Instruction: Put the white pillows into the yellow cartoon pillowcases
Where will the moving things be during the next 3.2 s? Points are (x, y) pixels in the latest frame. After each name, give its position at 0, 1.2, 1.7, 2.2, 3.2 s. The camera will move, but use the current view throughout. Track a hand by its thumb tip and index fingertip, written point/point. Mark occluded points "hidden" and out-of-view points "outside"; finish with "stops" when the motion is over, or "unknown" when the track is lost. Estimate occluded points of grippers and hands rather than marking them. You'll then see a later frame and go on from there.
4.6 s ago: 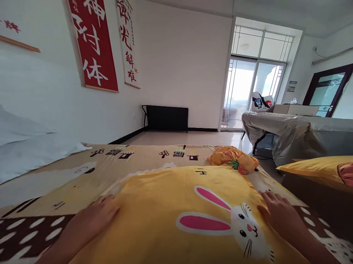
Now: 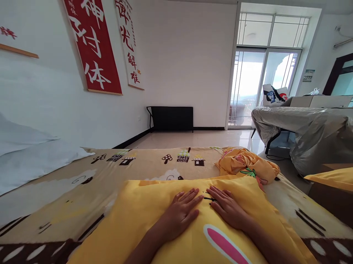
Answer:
right hand: (212, 203)/(207, 190) outside outside (299, 253)/(286, 217) (228, 200)/(224, 192)

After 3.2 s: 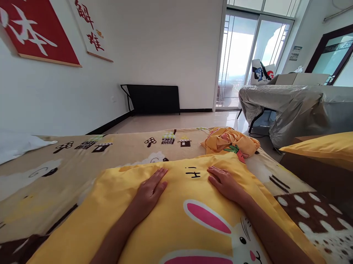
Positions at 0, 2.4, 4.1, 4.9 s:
pillow in yellow rabbit pillowcase: (176, 213) (155, 213) hidden hidden
left hand: (165, 182)/(166, 171) (177, 243)/(180, 205) (202, 116)/(197, 89) (168, 175)/(173, 169)
right hand: (210, 177)/(207, 170) (236, 204)/(234, 207) unknown

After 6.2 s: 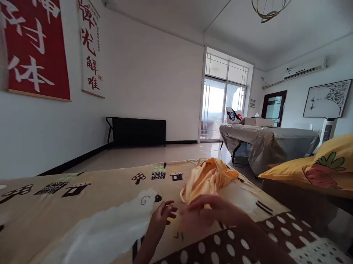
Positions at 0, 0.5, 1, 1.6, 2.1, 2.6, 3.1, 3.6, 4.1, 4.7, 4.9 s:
yellow cartoon pillowcase: (203, 187) (196, 219) (176, 211) (182, 235) (179, 237) (191, 217) (196, 223) (196, 224) (212, 224) (205, 230) (202, 227)
left hand: (173, 205)/(175, 207) (177, 222)/(175, 215) (150, 205)/(150, 199) (149, 213)/(140, 208) (134, 219)/(135, 214) (148, 215)/(145, 209) (167, 221)/(162, 227) (157, 214)/(162, 216) (196, 224)/(196, 224) (181, 206)/(175, 218) (170, 199)/(167, 206)
right hand: (202, 210)/(192, 207) (214, 196)/(212, 195) (223, 183)/(216, 184) (203, 204)/(201, 208) (211, 223)/(204, 224) (236, 178)/(235, 176) (235, 178)/(233, 178) (217, 198)/(210, 189) (204, 236)/(197, 236) (210, 214)/(198, 203) (214, 211)/(201, 200)

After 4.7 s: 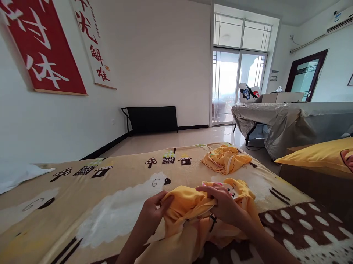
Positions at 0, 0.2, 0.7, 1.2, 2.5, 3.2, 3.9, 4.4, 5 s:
yellow cartoon pillowcase: (204, 219) (201, 216) (198, 214) (215, 219) (217, 209) (211, 218) (214, 218) (214, 213) (211, 214)
left hand: (176, 196)/(172, 207) (164, 189)/(164, 195) (133, 187)/(131, 182) (191, 229)/(200, 206) (173, 225)/(177, 227) unknown
right hand: (210, 204)/(196, 192) (214, 201)/(199, 190) (209, 207)/(203, 204) (204, 240)/(192, 194) (250, 158)/(251, 158) (212, 200)/(205, 197) (208, 193)/(208, 198) (206, 216)/(201, 222) (202, 224)/(200, 231)

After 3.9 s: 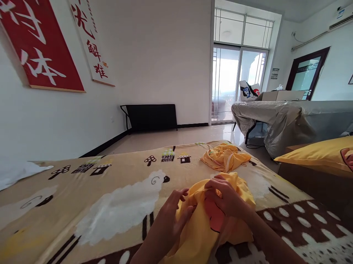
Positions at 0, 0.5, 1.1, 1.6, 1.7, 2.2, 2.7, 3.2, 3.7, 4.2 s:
yellow cartoon pillowcase: (212, 216) (213, 212) (209, 213) (201, 217) (201, 217) (203, 220) (203, 218) (195, 214) (171, 216) (179, 224)
left hand: (190, 206)/(191, 195) (198, 219)/(201, 217) (173, 208)/(180, 200) (163, 200)/(167, 200) (165, 205)/(166, 211) (168, 211)/(162, 229) (174, 227)/(161, 231) (137, 194)/(139, 199) unknown
right hand: (207, 192)/(207, 197) (204, 215)/(199, 221) (201, 223)/(198, 230) (201, 224)/(195, 225) (202, 220)/(197, 216) (203, 204)/(205, 209) (224, 169)/(224, 172) (244, 163)/(243, 160) (226, 165)/(228, 167) (216, 181)/(217, 181)

